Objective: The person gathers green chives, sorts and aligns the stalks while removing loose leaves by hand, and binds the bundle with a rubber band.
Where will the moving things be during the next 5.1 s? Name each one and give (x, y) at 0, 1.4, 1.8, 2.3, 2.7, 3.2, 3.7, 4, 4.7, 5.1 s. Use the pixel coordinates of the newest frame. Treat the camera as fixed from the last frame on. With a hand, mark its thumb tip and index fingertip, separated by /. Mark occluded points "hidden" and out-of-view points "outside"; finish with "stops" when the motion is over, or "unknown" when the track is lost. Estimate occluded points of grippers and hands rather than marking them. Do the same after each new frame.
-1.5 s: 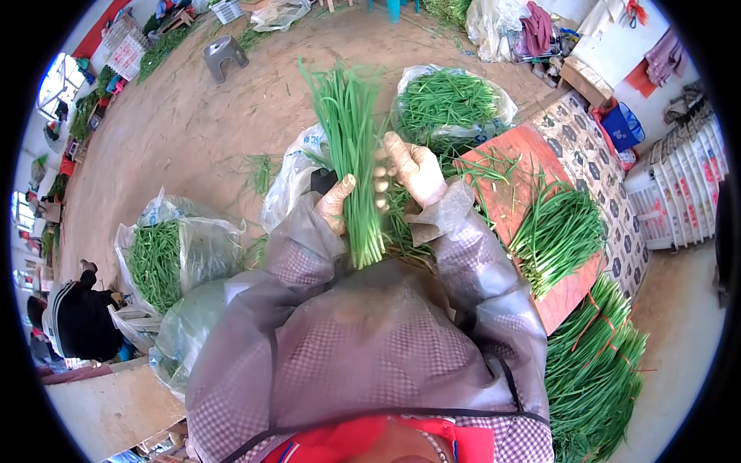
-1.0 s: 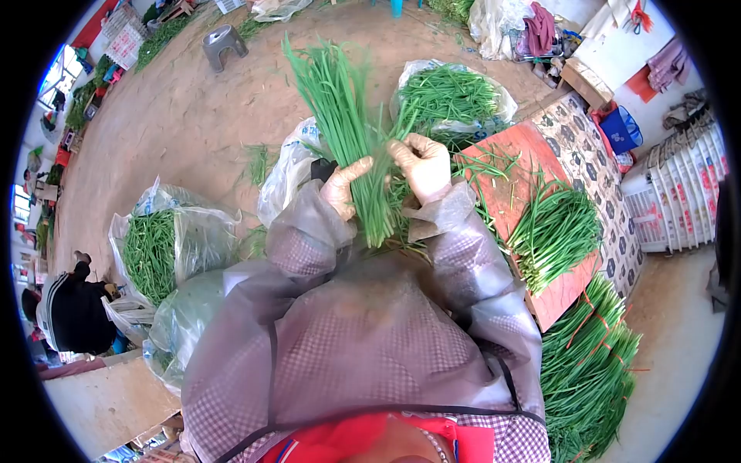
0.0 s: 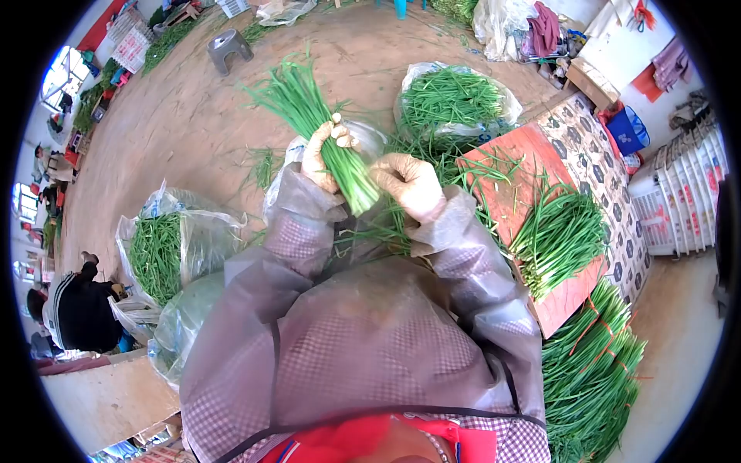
handful of green chives: (322, 137) (327, 143) (321, 145) (345, 138) (325, 141) (309, 134) (322, 136) (300, 135) (413, 156) (410, 155)
left hand: (325, 125)/(335, 118) (343, 152)/(351, 132) (327, 155)/(357, 126) (361, 160)/(377, 151) (336, 131)/(341, 132) (314, 122)/(323, 122) (329, 125)/(342, 126) (308, 121)/(318, 124) (414, 177)/(412, 188) (411, 177)/(420, 181)
right hand: (376, 178)/(376, 166) (389, 159)/(388, 159) (443, 167)/(442, 161) (372, 131)/(371, 135) (442, 144)/(430, 141) (428, 190)/(432, 167) (385, 150)/(381, 150) (441, 184)/(443, 170) (416, 161)/(397, 157) (430, 153)/(436, 141)

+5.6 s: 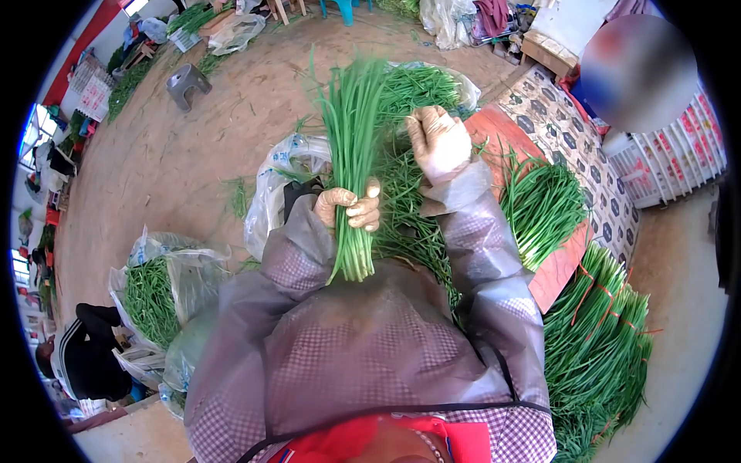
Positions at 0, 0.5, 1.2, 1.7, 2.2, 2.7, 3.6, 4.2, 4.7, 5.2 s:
handful of green chives: (353, 171) (393, 174) (600, 233) (585, 243) (555, 215) (551, 215) (542, 211) (545, 214) stops
left hand: (350, 199)/(373, 193) (383, 208)/(392, 215) (507, 219)/(498, 222) (507, 224)/(499, 218) (507, 205)/(501, 194) (536, 244)/(532, 208) (538, 239)/(535, 216) (528, 242)/(524, 207) (534, 252)/(525, 202) (532, 250)/(521, 202)
right hand: (409, 123)/(416, 120) (379, 177)/(370, 177) (615, 210)/(611, 210) (595, 224)/(590, 222) (560, 198)/(558, 199) (562, 199)/(558, 200) (532, 233)/(534, 230) (532, 243)/(537, 239) (539, 250)/(541, 241) (567, 246)/(569, 239)

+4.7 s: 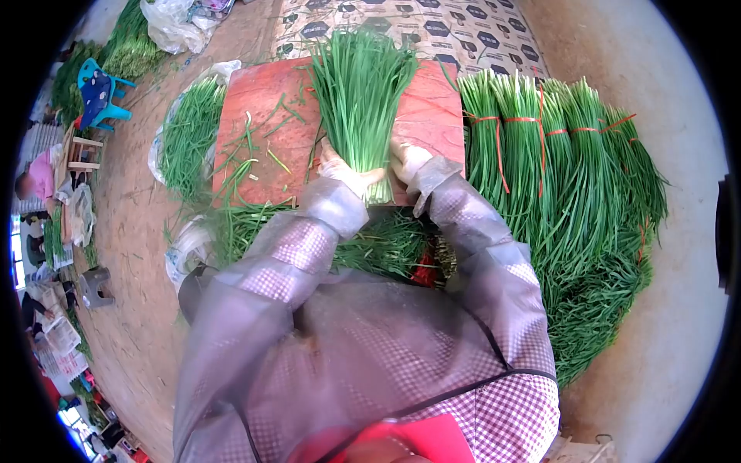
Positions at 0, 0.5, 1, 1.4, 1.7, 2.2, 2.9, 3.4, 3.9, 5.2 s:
red binding band: hidden hidden hidden (399, 167) (340, 144) (320, 157) (373, 150) (373, 150) (341, 153) (325, 151)
left hand: (380, 174)/(321, 138) (377, 173)/(320, 140) (374, 173)/(320, 141) (373, 176)/(325, 139) (378, 178)/(327, 144) (358, 195)/(349, 185) (364, 151)/(330, 137) (358, 152)/(332, 139) (354, 162)/(326, 146) (316, 153)/(319, 148)
right hand: (391, 157)/(386, 145) (428, 116)/(425, 105) (426, 163)/(426, 158) (417, 166)/(403, 159) (360, 161)/(357, 150) (340, 165)/(340, 160) (388, 187)/(390, 199) (389, 268)/(390, 267) (349, 168)/(344, 157) (335, 151)/(338, 145)

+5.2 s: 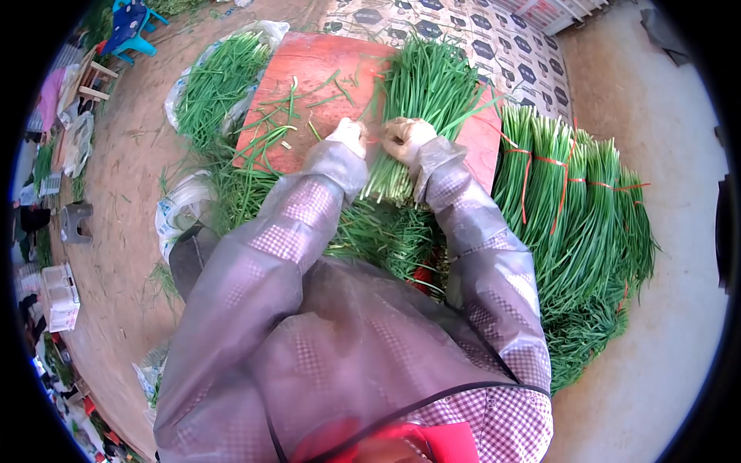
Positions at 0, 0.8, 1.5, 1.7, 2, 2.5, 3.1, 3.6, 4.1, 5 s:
handful of green chives: (417, 116) (415, 115) (412, 114) (414, 113) (419, 114) (410, 130) (412, 126) (408, 144) (462, 122) (376, 178)
large bunch of green chives: (417, 116) (415, 115) (412, 114) (414, 113) (419, 114) (410, 130) (412, 126) (408, 144) (462, 122) (376, 178)
red binding band: (373, 140) (376, 138) (375, 132) (376, 126) (375, 125) hidden hidden hidden hidden hidden
left hand: (361, 139)/(364, 134) (365, 135)/(370, 132) (367, 134)/(370, 127) (370, 134)/(372, 120) (408, 168)/(394, 129) (358, 163)/(367, 110) (366, 160)/(365, 121) (352, 170)/(343, 106) (358, 159)/(349, 120) (332, 188)/(336, 133)
right hand: (386, 143)/(389, 138) (383, 141)/(381, 133) (375, 140)/(377, 132) (379, 140)/(379, 133) (384, 146)/(385, 132) (384, 129)/(379, 126) (361, 127)/(356, 131) (369, 118)/(360, 116) (328, 113)/(318, 98) (347, 142)/(339, 138)

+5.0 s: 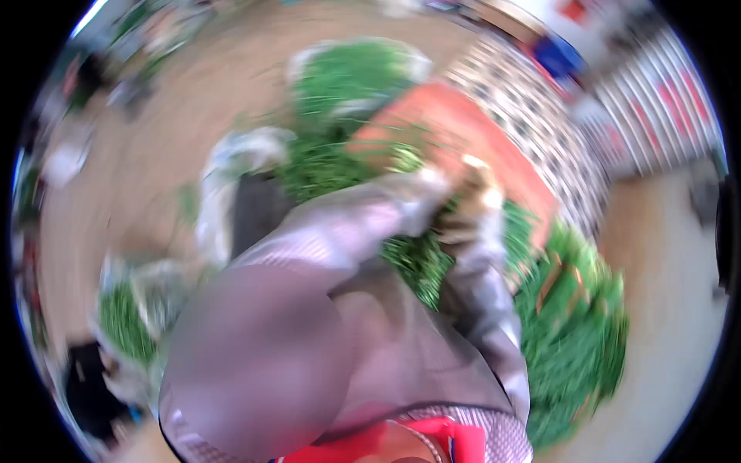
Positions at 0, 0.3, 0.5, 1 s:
handful of green chives: (475, 208) (464, 194) (460, 200) (465, 202)
large bunch of green chives: (475, 208) (464, 194) (460, 200) (465, 202)
red binding band: hidden hidden (444, 198) (443, 219)
left hand: (433, 200)/(459, 164) (430, 180)/(455, 161) (431, 188)/(458, 159) (428, 203)/(456, 168)
right hand: (476, 173)/(472, 167) (426, 197)/(427, 186) (419, 217)/(413, 217) (423, 247)/(421, 242)

